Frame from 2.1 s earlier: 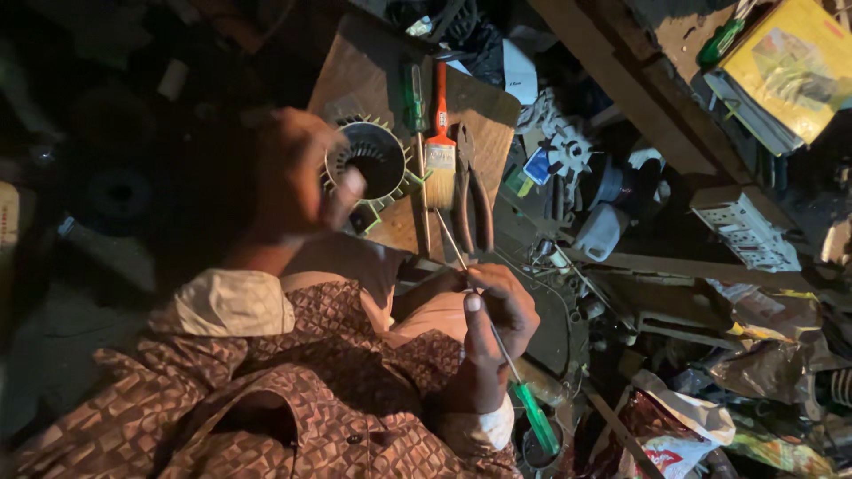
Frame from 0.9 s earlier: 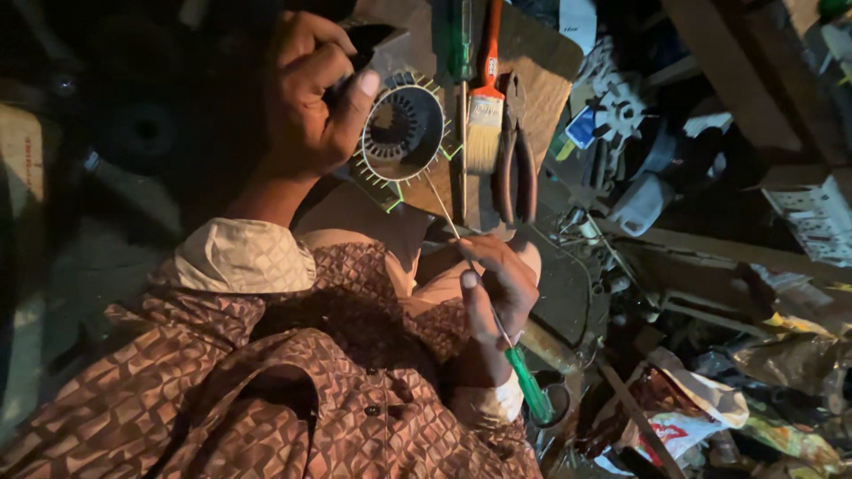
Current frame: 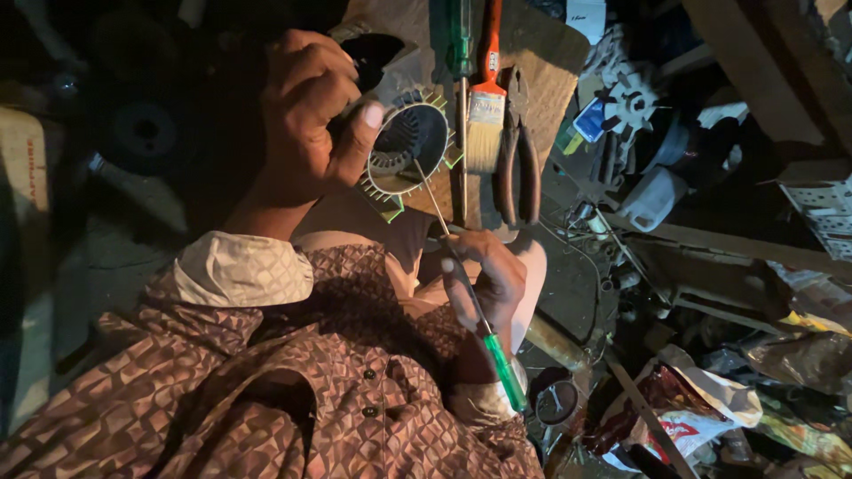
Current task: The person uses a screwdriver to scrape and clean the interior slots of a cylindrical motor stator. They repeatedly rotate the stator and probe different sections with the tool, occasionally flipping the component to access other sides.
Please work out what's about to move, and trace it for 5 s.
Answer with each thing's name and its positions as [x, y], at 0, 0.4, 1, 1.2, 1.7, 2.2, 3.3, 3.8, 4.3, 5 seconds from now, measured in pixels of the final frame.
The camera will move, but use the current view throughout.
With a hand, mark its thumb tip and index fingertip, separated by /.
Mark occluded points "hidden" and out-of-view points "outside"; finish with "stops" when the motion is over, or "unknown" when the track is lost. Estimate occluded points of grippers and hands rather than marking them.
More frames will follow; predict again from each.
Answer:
finned cylindrical motor stator: [399, 122] [393, 123] [404, 117] [399, 101] [410, 118] [414, 121] [413, 99] [402, 84] [391, 57] [390, 51]
long green-handled screwdriver: [474, 301] [472, 315] [476, 305] [477, 304] [481, 311] [522, 299] [550, 286] [550, 254] [456, 238] [545, 331]
left hand: [380, 106]/[347, 109] [366, 102]/[338, 102] [389, 112]/[310, 3] [407, 119]/outside [416, 174]/[370, 39] [420, 174]/[377, 52] [416, 163]/[369, 13] [410, 129]/[379, 9] [405, 41]/outside [403, 14]/outside
right hand: [451, 258]/[459, 247] [445, 275]/[447, 258] [449, 271]/[450, 253] [445, 264]/[444, 246] [446, 265]/[446, 251] [509, 280]/[516, 287] [557, 354]/[544, 301] [509, 363]/[502, 285] [472, 331]/[471, 260] [534, 319]/[562, 275]

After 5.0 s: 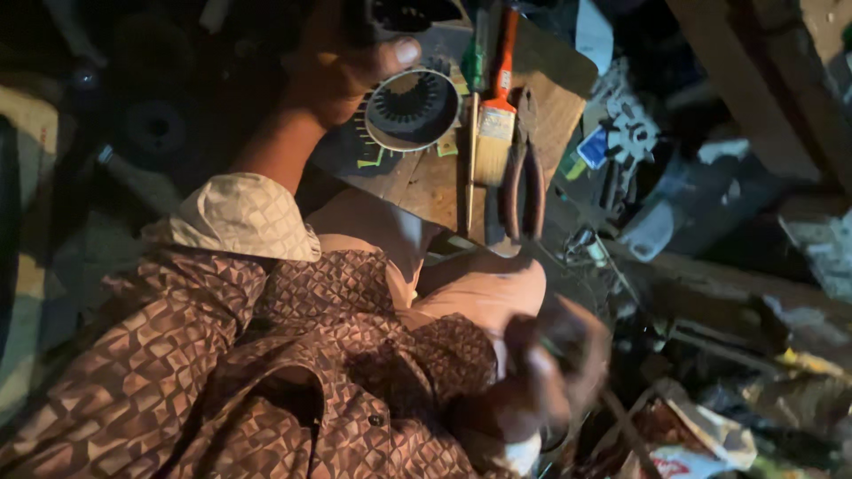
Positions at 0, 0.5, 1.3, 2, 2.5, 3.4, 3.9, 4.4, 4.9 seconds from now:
finned cylindrical motor stator: [411, 77] [415, 63] [421, 62] [423, 62] [419, 57] [427, 60] [425, 59] stops
long green-handled screwdriver: [543, 349] [523, 316] [495, 271] [512, 259] [520, 260] [476, 268] [514, 285] [505, 254] [504, 247]
left hand: [428, 45]/outside [452, 34]/outside [443, 46]/outside [443, 54]/outside [438, 60]/outside [427, 88]/outside [431, 74]/outside stops
right hand: [533, 337]/[562, 295] [557, 334]/[618, 303] [518, 324]/[529, 283] [514, 267]/[559, 248] [544, 287]/[605, 289] [443, 225]/[448, 201] [464, 216]/[463, 195] [452, 169]/[462, 144] [455, 157]/[456, 131]

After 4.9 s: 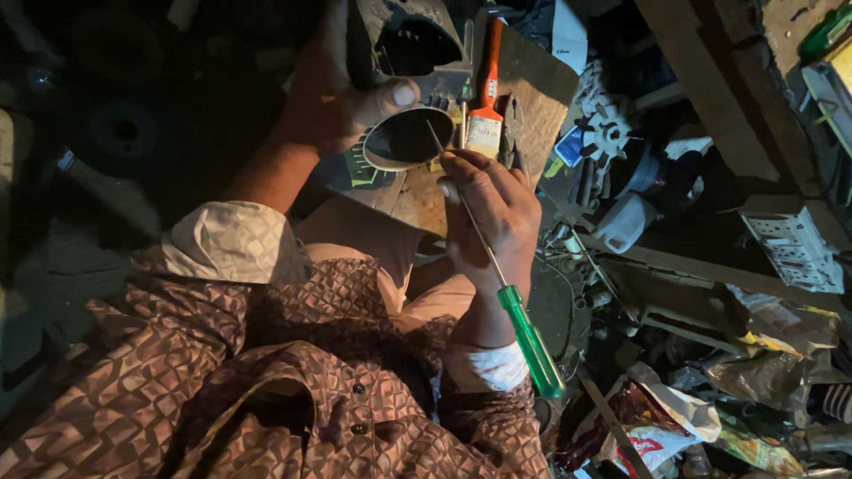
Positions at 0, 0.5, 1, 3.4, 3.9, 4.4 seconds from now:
finned cylindrical motor stator: [410, 88] [411, 88] [417, 95] hidden hidden [397, 150]
long green-handled screwdriver: [498, 271] [487, 270] [483, 265] hidden [731, 465] [626, 336]
left hand: [424, 96]/outside [420, 104]/outside [416, 121]/[399, 24] unknown
right hand: [448, 182]/[448, 159] [439, 171]/[444, 149] [442, 173]/[445, 145] [595, 391]/[586, 371] [636, 437]/[610, 408] [605, 350]/[562, 331]

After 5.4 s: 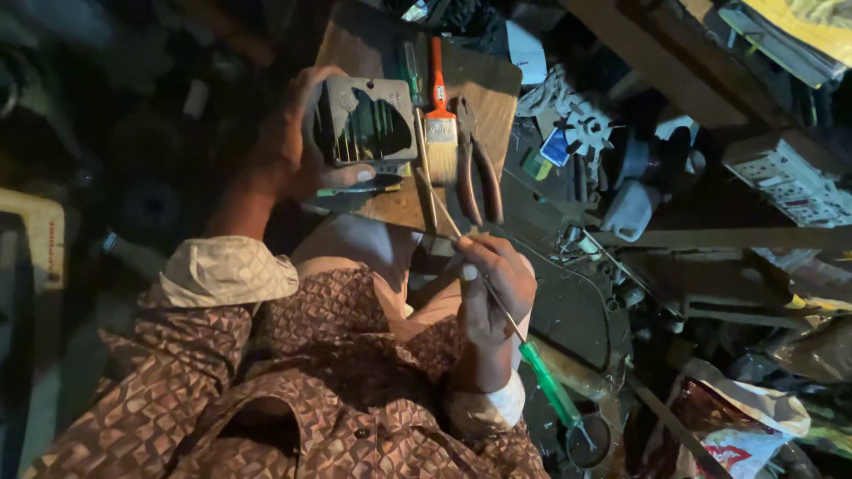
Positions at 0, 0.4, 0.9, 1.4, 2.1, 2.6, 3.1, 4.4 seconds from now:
finned cylindrical motor stator: [366, 130] [367, 140] [374, 159] [371, 164] [371, 165] [370, 165] [374, 162] [367, 158]
long green-handled screwdriver: [510, 319] [513, 344] [604, 280] [484, 312] [403, 327] [410, 323] [386, 324] [393, 314]
left hand: [364, 171]/[342, 79] [364, 189]/[351, 93] [370, 203]/[354, 110] [357, 217]/[344, 118] [367, 226]/[347, 118] [369, 225]/[340, 118] [376, 220]/[342, 118] [364, 218]/[340, 117]
right hand: [468, 263]/[465, 246] [483, 285]/[475, 269] [537, 251]/[515, 250] [414, 255]/[421, 244] [371, 263]/[369, 234] [370, 267]/[371, 244] [363, 264]/[359, 230] [364, 253]/[362, 217]

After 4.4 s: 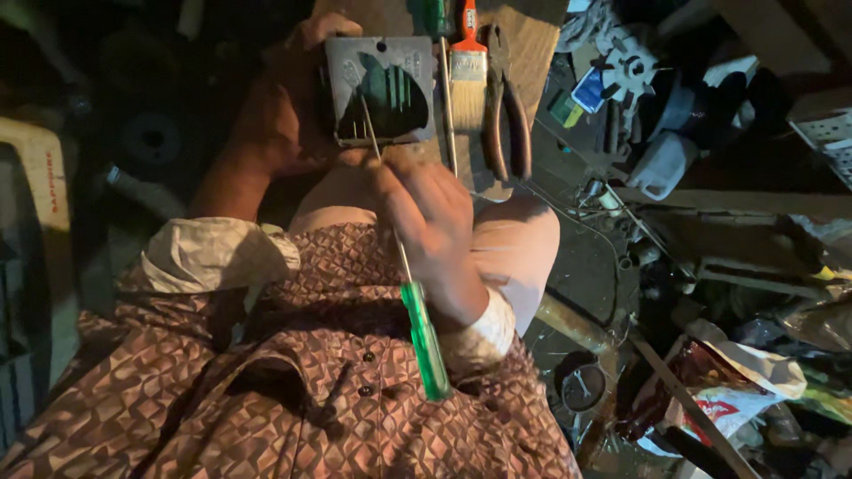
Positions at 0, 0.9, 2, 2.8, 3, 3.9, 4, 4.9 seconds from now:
long green-handled screwdriver: [403, 263] [417, 257] [536, 259] [522, 239] [502, 225] [555, 200] [560, 194] [587, 174]
left hand: [375, 159]/[351, 39] [373, 142]/[350, 27] [402, 167]/[388, 82] [382, 107]/[316, 20] [383, 100]/[317, 15] [393, 144]/[407, 129] [394, 144]/[405, 132] [342, 92]/[344, 95]
right hand: [374, 198]/[374, 158] [380, 200]/[375, 166] [494, 199]/[484, 183] [484, 172]/[472, 156] [458, 169]/[449, 161] [510, 173]/[489, 167] [522, 171]/[499, 165] [554, 157]/[536, 150]

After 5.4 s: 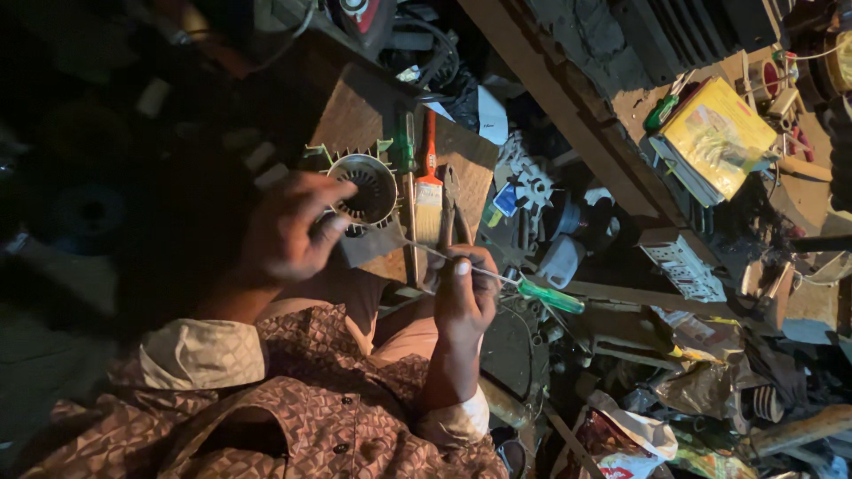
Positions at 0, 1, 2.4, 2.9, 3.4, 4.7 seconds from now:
long green-handled screwdriver: [499, 277] [474, 266] [475, 268] [498, 274] [490, 276] [482, 314]
left hand: [344, 216]/[342, 189] [352, 231]/[349, 227] [343, 228]/[347, 228] [319, 202]/[316, 208] [307, 156]/[301, 135] [338, 176]/[321, 170]
right hand: [466, 259]/[453, 251] [459, 258]/[446, 252] [445, 261]/[436, 251] [463, 260]/[454, 250] [455, 260]/[445, 250] [448, 291]/[440, 280]

